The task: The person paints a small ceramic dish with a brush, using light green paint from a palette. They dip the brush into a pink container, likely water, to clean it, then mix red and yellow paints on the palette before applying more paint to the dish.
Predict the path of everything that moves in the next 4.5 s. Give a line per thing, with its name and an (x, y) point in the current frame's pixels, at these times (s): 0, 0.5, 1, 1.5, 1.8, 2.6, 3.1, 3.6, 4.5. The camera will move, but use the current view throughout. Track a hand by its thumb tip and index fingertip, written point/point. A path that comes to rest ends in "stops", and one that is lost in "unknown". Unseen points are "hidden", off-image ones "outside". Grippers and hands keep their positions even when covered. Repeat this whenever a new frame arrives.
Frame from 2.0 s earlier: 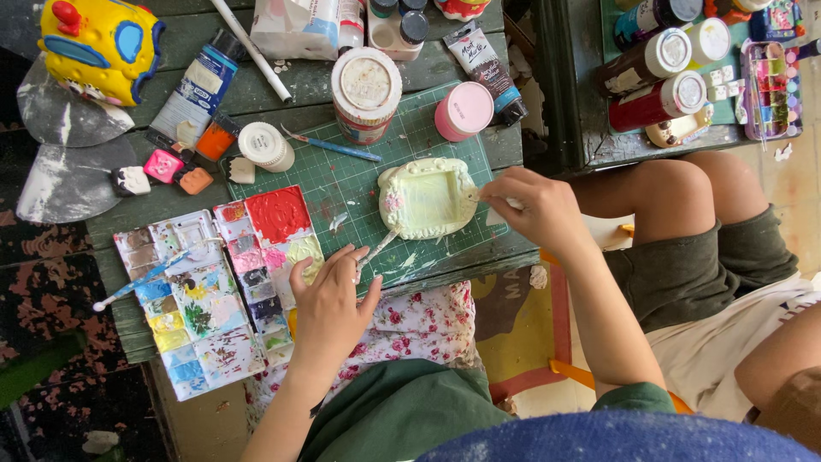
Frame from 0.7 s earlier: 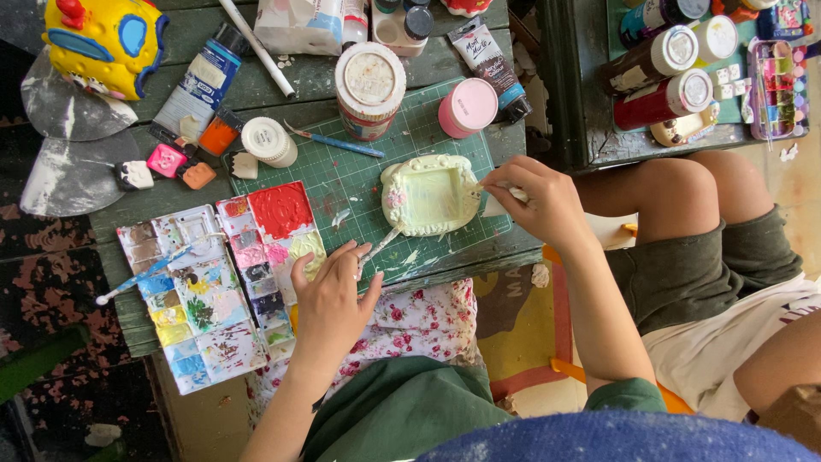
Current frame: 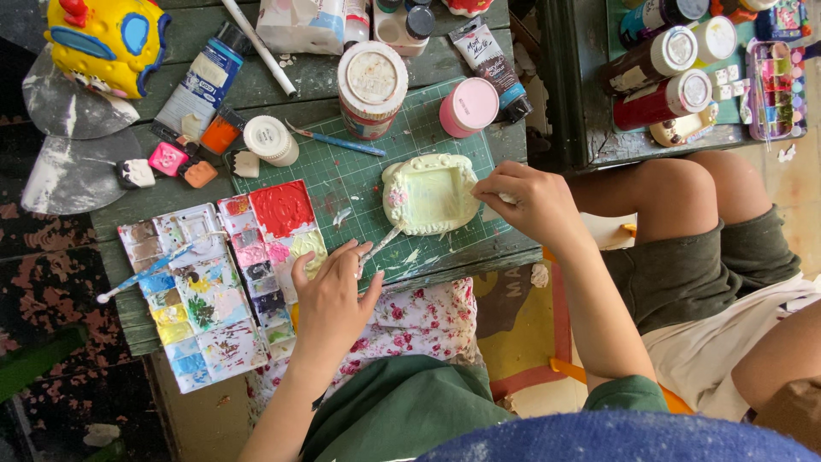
long paint-stained brush with dark blue handle: (364, 259) (384, 255) (385, 255) (369, 277) (386, 252) (322, 305) (267, 286) outside outside
crumpled white tissue: (504, 200) (521, 198) (564, 179) (511, 222) (580, 216) (378, 290) (340, 271) (296, 58) (364, 65)
red jar with white lid: (372, 91) (372, 91) (372, 91) (372, 91) (372, 91) (372, 91) (372, 91) (372, 91) (425, 36)
left hand: (380, 262)/(364, 247) (387, 271)/(370, 263) (393, 264)/(376, 255) (383, 288)/(365, 271) (407, 270)/(392, 247) (366, 320)/(346, 314) (323, 302)/(299, 299) (288, 58)/(248, 34) (358, 45)/(350, 10)
right hand: (482, 186)/(481, 182) (497, 193)/(495, 188) (547, 164)/(547, 156) (502, 211)/(503, 203) (609, 214)/(608, 198) (492, 267)/(505, 249) (506, 261)/(517, 239) (496, 220)/(508, 227) (412, 16)/outside

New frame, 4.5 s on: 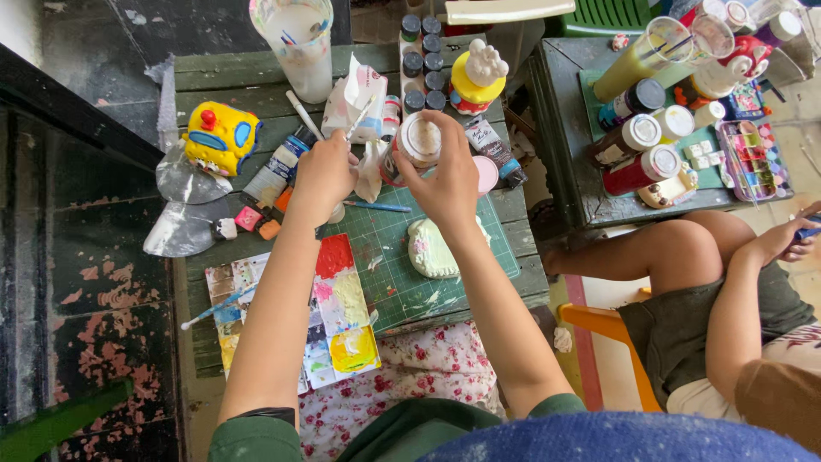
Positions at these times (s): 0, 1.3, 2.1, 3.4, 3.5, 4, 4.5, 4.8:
long paint-stained brush with dark blue handle: (355, 126) (541, 252) (551, 259) (559, 260) (561, 260) (565, 264) (563, 264) (558, 263)
crumpled white tissue: (369, 171) (349, 194) stops
red jar with white lid: (418, 148) (379, 170) stops
left hand: (360, 162)/(354, 140) (479, 336)/(478, 321) (484, 333)/(480, 318) (490, 336)/(487, 321) stops
right hand: (392, 147)/(423, 103) (556, 247)/(544, 249) (560, 251)/(550, 255) (572, 251)/(561, 257) (571, 251)/(561, 258) (578, 255)/(567, 261) (572, 252)/(562, 260) (566, 252)/(556, 258)

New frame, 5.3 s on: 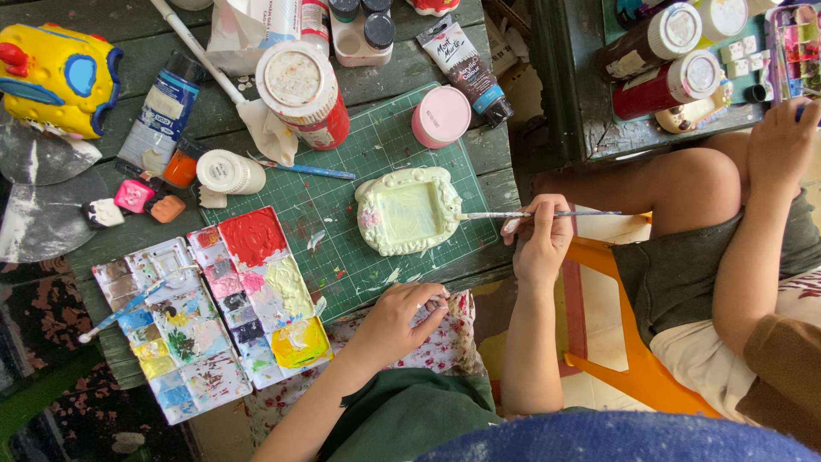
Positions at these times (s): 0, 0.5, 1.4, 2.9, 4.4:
long paint-stained brush with dark blue handle: (539, 214) (547, 215) (540, 220) (542, 218) (584, 200)
left hand: (444, 311)/(442, 293) (448, 312)/(444, 296) (451, 311)/(447, 294) (455, 310)/(451, 295) (241, 314)/(240, 334)
right hand: (549, 201)/(535, 209) (560, 202)/(543, 211) (556, 209)/(539, 215) (557, 204)/(542, 213) (601, 174)/(588, 175)

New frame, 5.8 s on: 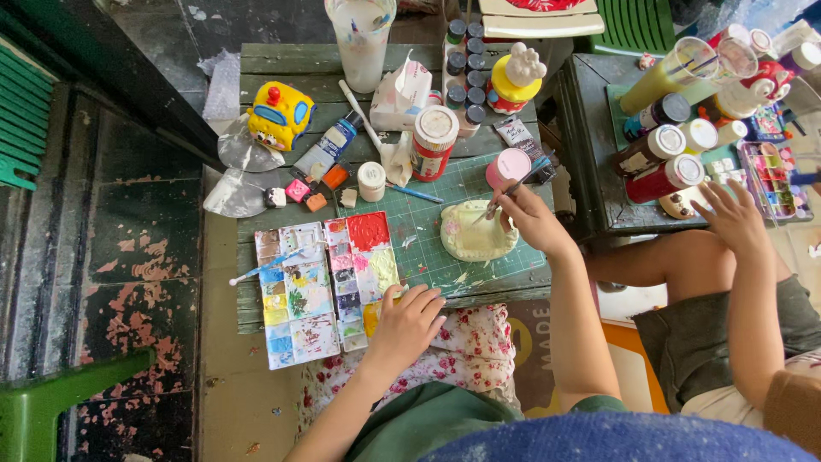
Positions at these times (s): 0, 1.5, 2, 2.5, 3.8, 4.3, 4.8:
long paint-stained brush with dark blue handle: (511, 193) (528, 179) (537, 184) (524, 194) (593, 197) (519, 226) (538, 230)
right hand: (488, 186)/(482, 193) (507, 187)/(505, 188) (515, 198)/(512, 202) (512, 213)/(508, 213) (565, 193)/(569, 186) (491, 222)/(497, 219) (519, 221)/(526, 222)

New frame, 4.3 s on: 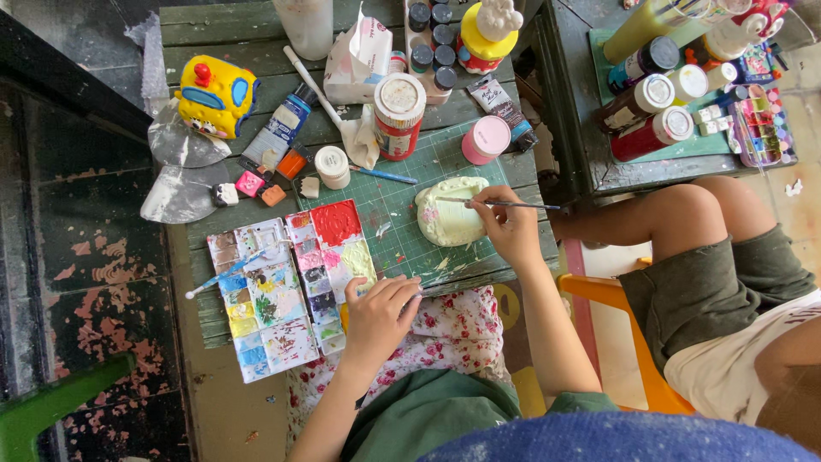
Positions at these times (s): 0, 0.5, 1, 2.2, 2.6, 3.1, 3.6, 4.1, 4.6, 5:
long paint-stained brush with dark blue handle: (500, 203) (521, 206) (518, 206) (500, 196) (497, 188) (492, 174) (530, 179) (486, 219) (502, 197) (518, 192)
right hand: (471, 200)/(477, 196) (500, 196)/(508, 197) (494, 201)/(501, 199) (479, 207)/(488, 207) (475, 191)/(480, 199) (467, 171)/(468, 177) (504, 170)/(505, 175) (456, 209)/(463, 204) (478, 197)/(482, 196) (494, 193)/(495, 198)

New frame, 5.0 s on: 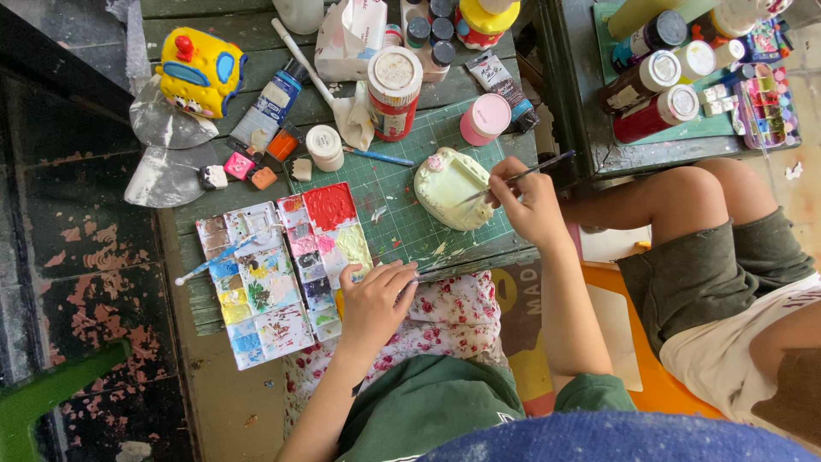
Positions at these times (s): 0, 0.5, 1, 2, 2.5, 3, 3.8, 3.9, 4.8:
long paint-stained brush with dark blue handle: (516, 177) (522, 178) (500, 166) (495, 173) (503, 170) (554, 234) (485, 208) (488, 202) (544, 208)
right hand: (492, 179)/(492, 184) (500, 185)/(503, 188) (482, 171)/(489, 167) (472, 174)/(478, 170) (481, 184)/(486, 183) (559, 218)/(549, 221) (468, 199)/(463, 198) (475, 196)/(469, 198) (550, 200)/(539, 199)

